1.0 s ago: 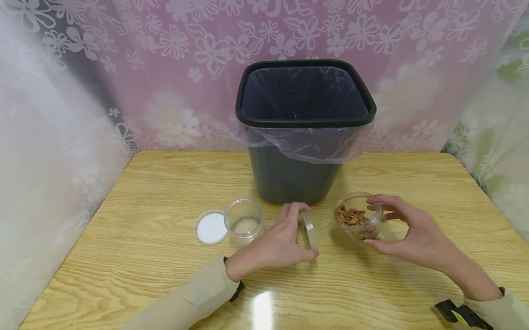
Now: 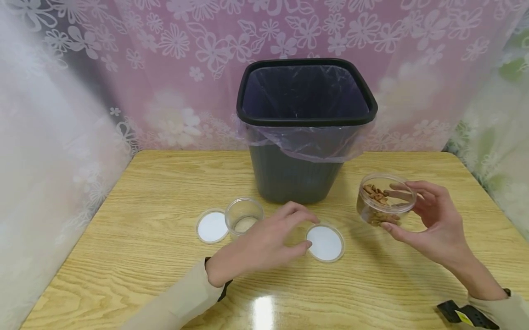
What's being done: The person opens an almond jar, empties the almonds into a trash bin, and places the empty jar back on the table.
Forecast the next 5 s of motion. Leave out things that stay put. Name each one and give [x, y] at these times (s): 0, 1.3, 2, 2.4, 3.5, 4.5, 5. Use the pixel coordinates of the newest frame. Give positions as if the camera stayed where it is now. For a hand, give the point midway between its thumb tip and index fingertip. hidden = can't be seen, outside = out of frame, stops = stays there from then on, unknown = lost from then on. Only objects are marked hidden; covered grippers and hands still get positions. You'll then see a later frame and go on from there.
clear plastic almond jar: [385, 201] [420, 170] [429, 145] [434, 125] [411, 61] [382, 51] [380, 49]
left hand: [319, 232] [273, 140] [288, 126] [299, 127] [307, 138] unknown
right hand: [402, 203] [438, 174] [446, 148] [455, 127] [417, 67] [379, 64] [375, 60]

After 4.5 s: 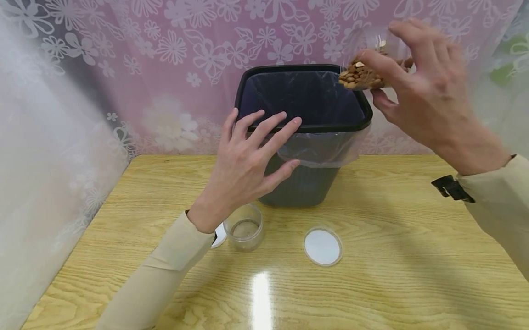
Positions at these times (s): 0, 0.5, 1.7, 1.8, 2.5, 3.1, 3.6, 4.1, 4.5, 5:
clear plastic almond jar: [376, 59] [374, 57] [370, 55] [370, 55] [363, 58] [361, 59] [353, 63] [344, 63] [341, 59] [336, 67]
right hand: [373, 71] [370, 68] [365, 67] [365, 68] [359, 74] [359, 77] [360, 79] [357, 79] [355, 78] [355, 82]

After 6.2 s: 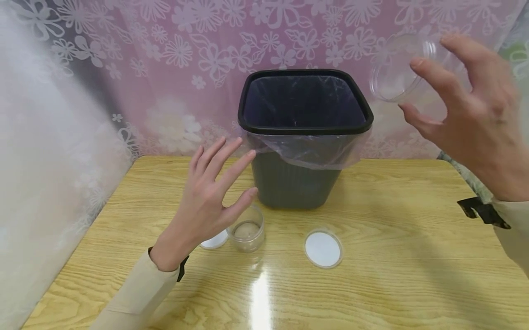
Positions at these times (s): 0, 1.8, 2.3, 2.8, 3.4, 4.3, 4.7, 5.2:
clear plastic almond jar: [407, 69] [427, 135] [420, 151] [411, 163] [397, 182] [379, 202] [374, 208] [370, 216]
left hand: [262, 172] [263, 215] [266, 221] [266, 225] [263, 226] [250, 223] [241, 222] [236, 222]
right hand: [416, 84] [443, 148] [436, 164] [426, 175] [411, 190] [392, 207] [385, 211] [380, 220]

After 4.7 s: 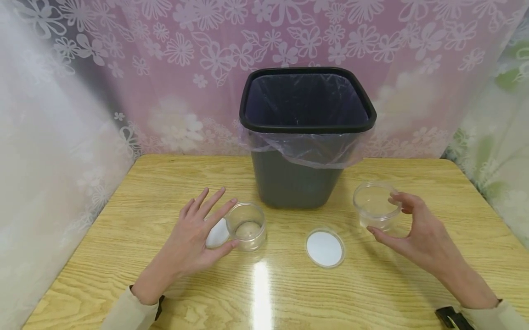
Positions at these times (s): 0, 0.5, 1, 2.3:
clear plastic almond jar: [377, 207] [372, 215] [368, 223] hidden
right hand: [388, 211] [383, 220] [378, 227] unknown

